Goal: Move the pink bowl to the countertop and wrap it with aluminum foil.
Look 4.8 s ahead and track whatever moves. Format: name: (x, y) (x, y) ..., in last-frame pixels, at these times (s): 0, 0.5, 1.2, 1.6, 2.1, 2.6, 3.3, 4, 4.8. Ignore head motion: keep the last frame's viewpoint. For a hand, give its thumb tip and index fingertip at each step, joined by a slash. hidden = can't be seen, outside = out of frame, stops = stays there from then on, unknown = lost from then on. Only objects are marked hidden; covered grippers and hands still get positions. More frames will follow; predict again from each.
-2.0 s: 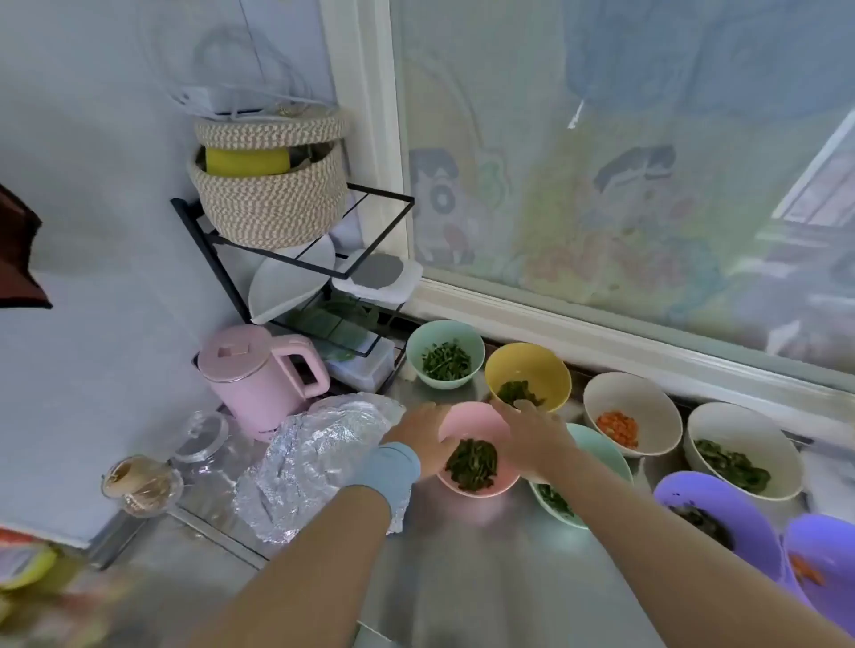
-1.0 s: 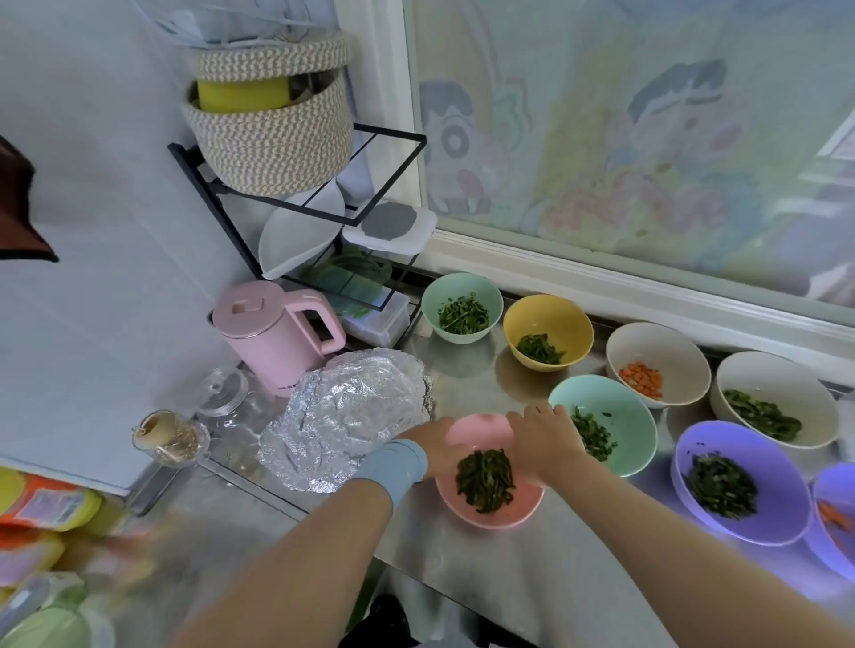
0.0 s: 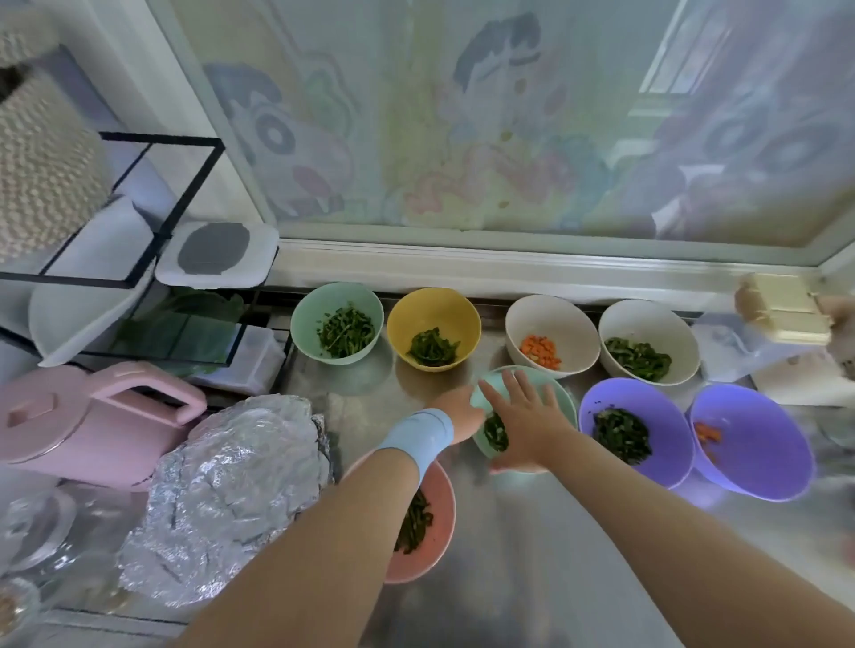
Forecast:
aluminum foil sheet: (230, 497) (230, 497) (258, 489) (244, 493) (208, 519) (324, 487) (408, 514) (408, 525) (405, 530)
left hand: (478, 408)/(480, 397) (360, 448)/(370, 456) (194, 474)/(173, 443) (177, 482)/(146, 455) (159, 463)/(140, 420) (273, 441)/(261, 405) (383, 518)/(356, 468) (385, 483)/(371, 445) (351, 495)/(353, 487)
right hand: (486, 466)/(482, 377) (415, 445)/(386, 429) (290, 431)/(298, 396) (258, 437)/(275, 405) (213, 450)/(234, 450) (347, 404)/(359, 389) (444, 451)/(437, 426) (416, 468)/(408, 443) (434, 498)/(434, 462)

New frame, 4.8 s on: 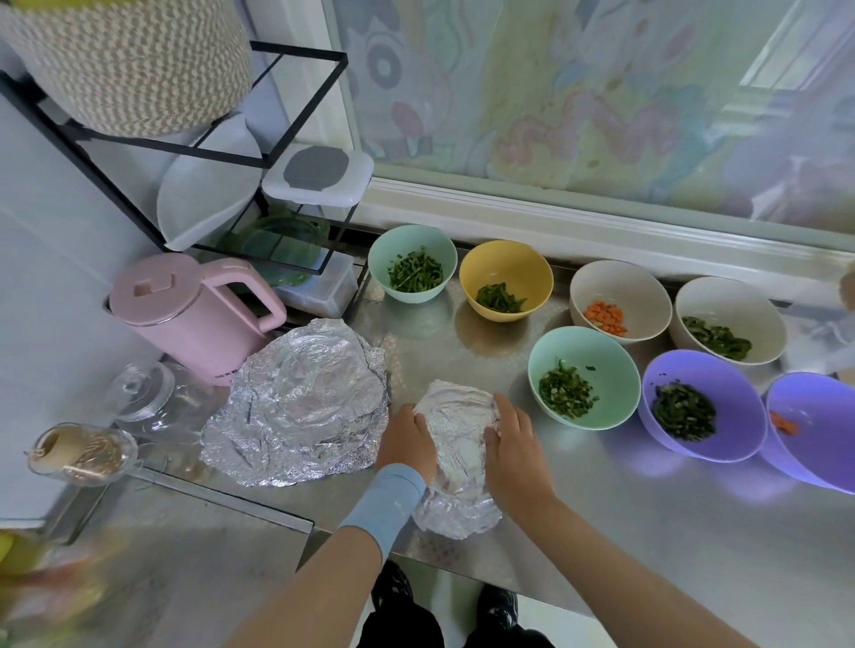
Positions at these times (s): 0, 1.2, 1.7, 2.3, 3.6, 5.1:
aluminum foil sheet: (457, 457) (468, 462) (469, 476) (475, 474) (475, 485) (472, 484)
left hand: (413, 413)/(413, 409) (435, 399)/(455, 380) (459, 402)/(468, 391) (434, 413)/(461, 378) (447, 420)/(464, 399) (439, 417)/(454, 416)
right hand: (493, 427)/(496, 396) (507, 428)/(503, 413) (501, 431)/(501, 407) (521, 432)/(517, 408) (512, 436)/(507, 416) (519, 443)/(504, 429)

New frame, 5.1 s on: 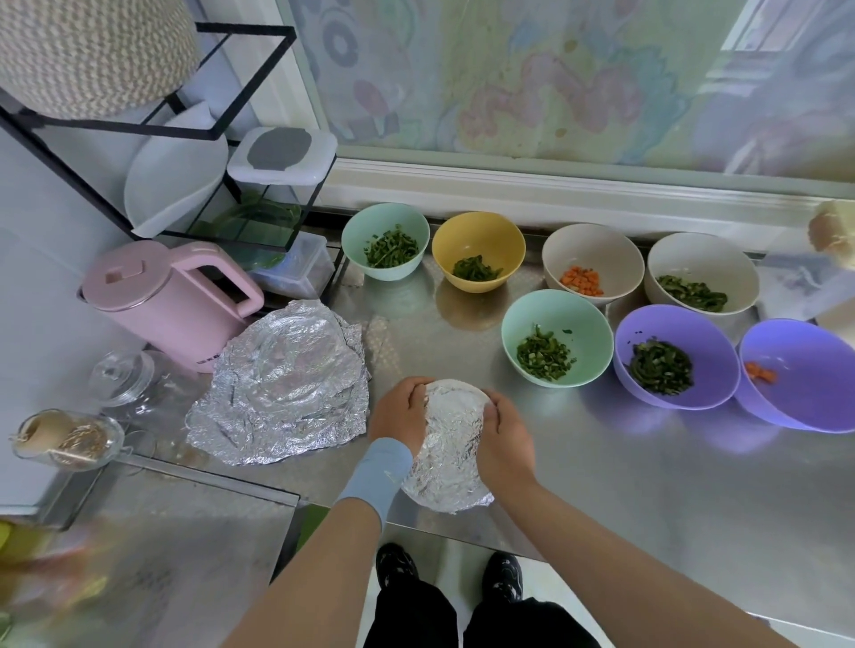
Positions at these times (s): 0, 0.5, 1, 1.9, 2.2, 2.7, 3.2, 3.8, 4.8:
aluminum foil sheet: (449, 446) (450, 450) (454, 451) (462, 452) (463, 456) (467, 456) (469, 449) (471, 449) (480, 450)
left hand: (414, 384)/(430, 383) (430, 384)/(444, 376) (426, 387)/(443, 383) (433, 389)/(439, 394) (445, 390)/(458, 381) (444, 391)/(458, 386) (427, 390)/(441, 383) (443, 382)/(449, 385) (460, 381)/(469, 377)
right hand: (492, 404)/(478, 392) (465, 384)/(455, 377) (458, 382)/(451, 383) (468, 384)/(462, 382) (471, 386)/(465, 387) (469, 388)/(464, 387) (472, 386)/(468, 379) (473, 390)/(467, 376) (481, 385)/(472, 384)

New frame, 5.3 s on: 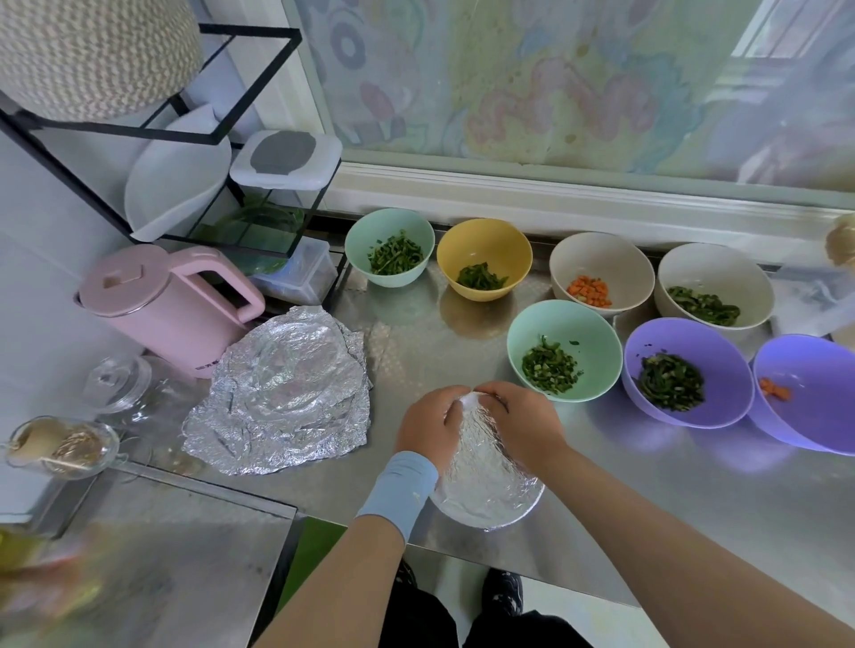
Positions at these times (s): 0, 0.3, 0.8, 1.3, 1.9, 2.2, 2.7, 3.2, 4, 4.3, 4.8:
aluminum foil sheet: (484, 465) (484, 466) (487, 470) (487, 473) (494, 472) (495, 470) (501, 472) (500, 470) (481, 464) stops
left hand: (451, 402)/(468, 388) (443, 400)/(458, 393) (469, 398)/(475, 398) (467, 403)/(476, 400) (472, 397)/(482, 397) (463, 400)/(477, 389) (458, 404)/(469, 406) (456, 405)/(466, 407) (433, 408)/(445, 403) (442, 409)/(457, 375) (470, 399)/(479, 388)
right hand: (486, 393)/(476, 391) (481, 399)/(477, 387) (489, 403)/(480, 400) (491, 404)/(484, 402) (495, 400)/(487, 401) (498, 401)/(489, 398) (500, 401)/(494, 397) (493, 400)/(487, 395) (489, 395)/(481, 396) (497, 401)/(485, 387) (513, 415)/(498, 410)

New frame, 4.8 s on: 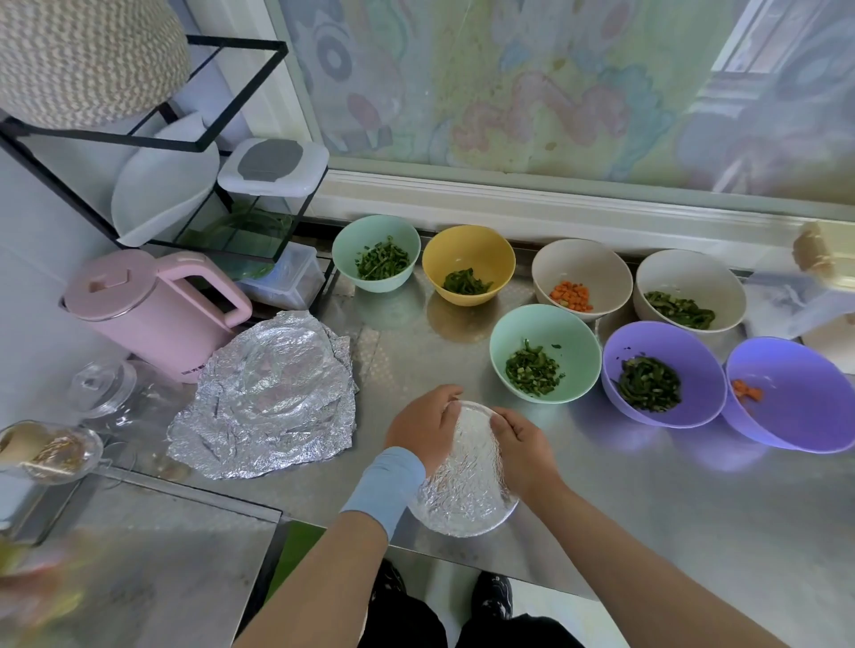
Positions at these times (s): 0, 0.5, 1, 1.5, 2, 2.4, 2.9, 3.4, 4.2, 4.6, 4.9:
aluminum foil sheet: (465, 470) (454, 469) (448, 456) (446, 446) (430, 437) (431, 428) (428, 419) (427, 417) (430, 426) (425, 414) (415, 417)
left hand: (453, 401)/(462, 390) (413, 413)/(436, 413) (384, 420)/(421, 414) (386, 435)/(389, 418) (378, 436)/(362, 424) (366, 422)/(361, 404) (358, 418)/(352, 403) (374, 415)/(362, 400) (416, 379)/(411, 358) (403, 420)/(382, 386) (386, 425)/(363, 394)
right hand: (494, 416)/(480, 411) (495, 420)/(480, 419) (501, 434)/(481, 419) (489, 431)/(487, 403) (465, 407)/(474, 373) (469, 411)/(482, 379) (467, 404)/(473, 379) (469, 392)/(470, 372) (432, 382)/(424, 356) (448, 376)/(444, 347) (440, 376)/(436, 349)

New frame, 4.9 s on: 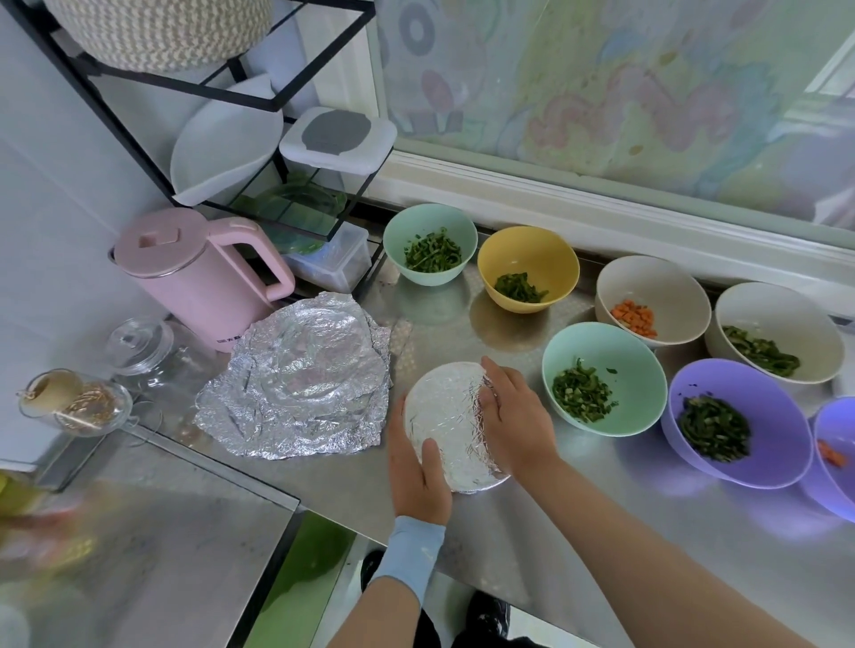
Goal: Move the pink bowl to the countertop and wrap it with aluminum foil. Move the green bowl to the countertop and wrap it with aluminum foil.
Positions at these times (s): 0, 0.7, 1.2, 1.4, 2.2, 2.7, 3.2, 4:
mint green bowl of chopped greens: (430, 244) (430, 244) (430, 244) (430, 244) (430, 244) (430, 244) (429, 234) (467, 262)
left hand: (426, 433)/(404, 394) (410, 394)/(423, 376) (411, 419)/(417, 416) (405, 426)/(406, 416) (438, 367)/(433, 333) (450, 351)/(446, 315) (411, 267)/(408, 239) (439, 211)/(429, 180)
right hand: (487, 387)/(485, 356) (517, 392)/(508, 369) (513, 394)/(503, 370) (518, 394)/(519, 371) (488, 377)/(496, 341) (478, 361)/(482, 329) (450, 262)/(449, 278) (529, 252)/(522, 270)

